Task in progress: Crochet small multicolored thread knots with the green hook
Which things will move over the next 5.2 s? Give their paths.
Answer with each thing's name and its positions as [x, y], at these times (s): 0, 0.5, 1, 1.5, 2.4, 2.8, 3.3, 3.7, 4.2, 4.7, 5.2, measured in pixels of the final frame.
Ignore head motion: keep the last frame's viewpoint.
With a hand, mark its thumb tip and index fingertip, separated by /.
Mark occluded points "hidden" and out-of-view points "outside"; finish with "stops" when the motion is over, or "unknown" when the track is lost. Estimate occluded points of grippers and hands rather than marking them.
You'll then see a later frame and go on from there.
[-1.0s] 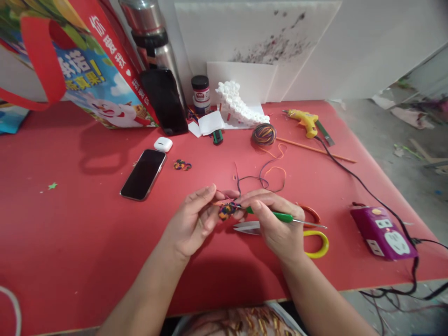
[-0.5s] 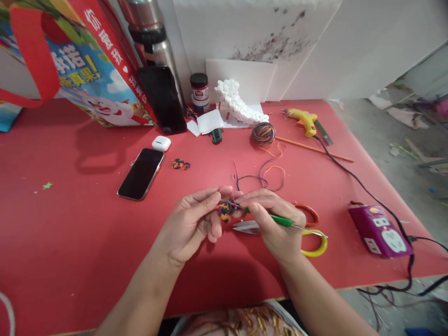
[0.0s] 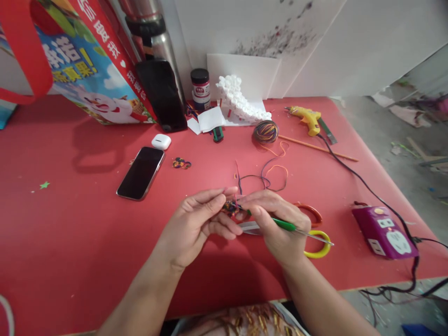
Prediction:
green-handled crochet hook: [281, 223] [283, 223] [281, 244] [272, 243] [265, 243] [267, 241] [268, 243] [258, 243] [256, 244] [255, 246] [258, 239]
multicolored crochet piece with trailing thread: [231, 207] [235, 211] [236, 212] [236, 210] [234, 209] [232, 210] [230, 211] [230, 210] [225, 212] [220, 211] [228, 212]
left hand: [236, 199]/[238, 191] [233, 201]/[235, 183] [240, 199]/[233, 184] [241, 199]/[232, 182] [236, 197]/[224, 180] [236, 202]/[226, 180] [233, 204]/[222, 180] [237, 203]/[224, 178] [230, 194]/[224, 183] [219, 186]/[222, 187] [225, 196]/[221, 178]
right hand: [249, 203]/[240, 213] [258, 206]/[247, 212] [252, 226]/[237, 214] [246, 229]/[236, 212] [244, 218]/[237, 212] [243, 218]/[238, 215] [244, 220]/[237, 219] [243, 218]/[234, 209] [237, 223]/[228, 214] [235, 228]/[226, 219] [239, 219]/[231, 210]

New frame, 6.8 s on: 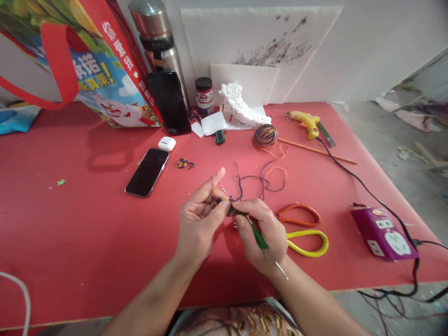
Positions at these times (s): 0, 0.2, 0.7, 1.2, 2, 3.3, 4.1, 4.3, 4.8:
green-handled crochet hook: [257, 236] [255, 236] [257, 236] [256, 238] [260, 229] [268, 217] [277, 219] [280, 215] [280, 207]
multicolored crochet piece with trailing thread: [228, 207] [227, 207] [226, 207] [228, 207] [223, 205] [225, 206] [225, 208] [225, 210] [226, 221]
left hand: [232, 199]/[222, 170] [232, 198]/[222, 170] [228, 200]/[220, 169] [231, 199]/[221, 168] [220, 198]/[213, 168] [219, 198]/[216, 166] [220, 207]/[233, 179] [221, 213]/[239, 185] [227, 222]/[259, 203]
right hand: [238, 215]/[232, 208] [237, 218]/[230, 209] [237, 217]/[229, 212] [240, 217]/[230, 210] [234, 217]/[228, 212] [242, 211]/[234, 207] [244, 214]/[235, 214] [245, 214]/[240, 216] [248, 211]/[247, 216]

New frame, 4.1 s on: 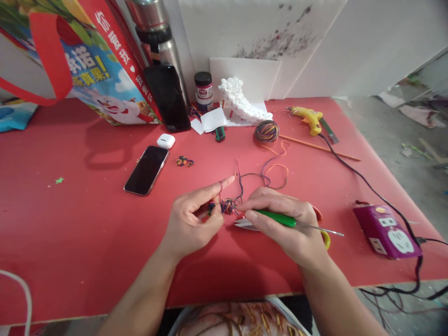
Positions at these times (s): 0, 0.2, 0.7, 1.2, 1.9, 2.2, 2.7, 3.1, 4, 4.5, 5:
green-handled crochet hook: [279, 217] [282, 214] [282, 205] [275, 201] [276, 220] [273, 206] [268, 206] [257, 211] [265, 214] [275, 211] [295, 199]
multicolored crochet piece with trailing thread: [225, 206] [225, 208] [226, 220] [226, 227] [217, 217] [224, 229] [223, 231] [220, 230] [228, 224] [236, 225] [245, 212]
left hand: [219, 206]/[233, 177] [221, 211]/[239, 183] [227, 221]/[260, 201] [227, 228]/[252, 196] [219, 213]/[223, 180] [222, 223]/[247, 193] [224, 225]/[237, 191] [225, 225]/[233, 190] [240, 224]/[241, 183] [238, 225]/[243, 189] [242, 203]/[248, 169]
right hand: [245, 213]/[235, 212] [245, 213]/[240, 215] [248, 210]/[247, 215] [260, 203]/[250, 210] [253, 222]/[244, 213] [260, 205]/[250, 210] [262, 206]/[248, 208] [253, 211]/[239, 212] [262, 209]/[250, 209] [270, 208]/[260, 209] [280, 198]/[265, 195]

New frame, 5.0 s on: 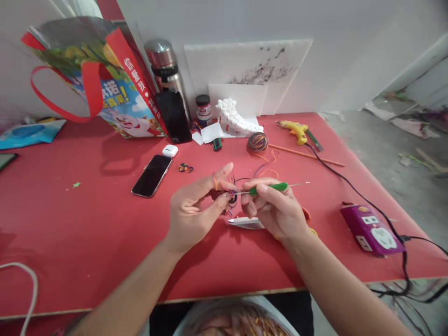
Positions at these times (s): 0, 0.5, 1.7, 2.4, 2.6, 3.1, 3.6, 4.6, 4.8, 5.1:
green-handled crochet hook: [268, 189] [256, 197] [257, 202] [246, 216] [247, 214] [247, 211] [247, 207] [242, 218] [247, 214] [249, 213]
multicolored crochet piece with trailing thread: [230, 200] [229, 202] [225, 207] [226, 205] [225, 205] [225, 206] [224, 206] stops
left hand: [229, 195]/[231, 166] [231, 196]/[222, 168] [230, 193]/[221, 165] [228, 194]/[219, 164] [228, 195]/[221, 165] [228, 195]/[219, 166] [228, 194]/[220, 166] [231, 197]/[217, 165] [229, 197]/[215, 163] [224, 196]/[213, 161]
right hand: [256, 187]/[246, 187] [245, 193]/[238, 189] [242, 197]/[231, 192] [230, 208]/[220, 192] [231, 209]/[222, 194] [232, 205]/[223, 192] [234, 200]/[225, 193] [228, 214]/[219, 200] [230, 211]/[225, 199] [234, 209]/[228, 200]

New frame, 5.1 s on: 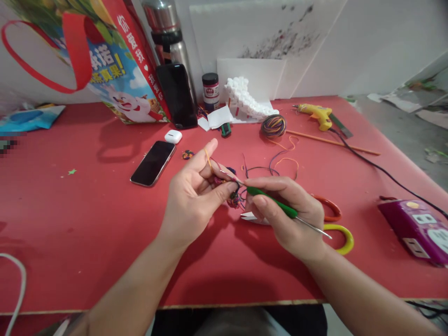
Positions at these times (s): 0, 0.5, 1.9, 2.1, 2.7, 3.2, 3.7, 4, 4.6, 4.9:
green-handled crochet hook: [273, 203] [291, 199] [297, 207] [293, 208] [305, 198] [290, 187] [277, 179] [275, 177] [277, 178] [276, 174]
multicolored crochet piece with trailing thread: [233, 194] [231, 194] [232, 197] [232, 199] [240, 208] [247, 201] [242, 195] [246, 194] stops
left hand: [239, 180]/[223, 138] [240, 187]/[234, 146] [237, 204]/[241, 162] [230, 206]/[244, 166] [245, 217]/[269, 169] [257, 203]/[254, 156] [244, 184]/[252, 162] [247, 183]/[251, 166] [250, 184]/[255, 168] [250, 183]/[255, 167]
right hand: [252, 198]/[244, 185] [262, 193]/[255, 189] [262, 206]/[255, 210] [258, 208]/[251, 213] [277, 203]/[271, 207] [270, 181]/[262, 185] [239, 197]/[252, 187] [244, 195]/[255, 199] [264, 185]/[258, 176] [265, 185]/[262, 176]

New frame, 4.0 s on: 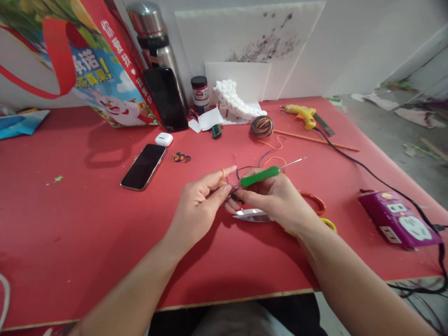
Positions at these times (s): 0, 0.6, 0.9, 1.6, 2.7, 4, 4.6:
green-handled crochet hook: [260, 176] [262, 177] [261, 174] [266, 179] [266, 182] [256, 176] [247, 168]
multicolored crochet piece with trailing thread: [234, 193] [236, 193] [234, 192] [237, 193] [234, 191] [241, 207] [233, 197]
left hand: [235, 183]/[239, 166] [237, 184]/[242, 168] [237, 183]/[242, 167] [240, 184]/[246, 172] [244, 193]/[245, 166] [255, 191]/[243, 202] [242, 176]/[235, 192]
right hand: [232, 195]/[243, 198] [250, 184]/[245, 176] [252, 184]/[248, 176] [244, 184]/[244, 174] [244, 178]/[244, 178] [232, 189]/[237, 190] [242, 180]/[244, 185]

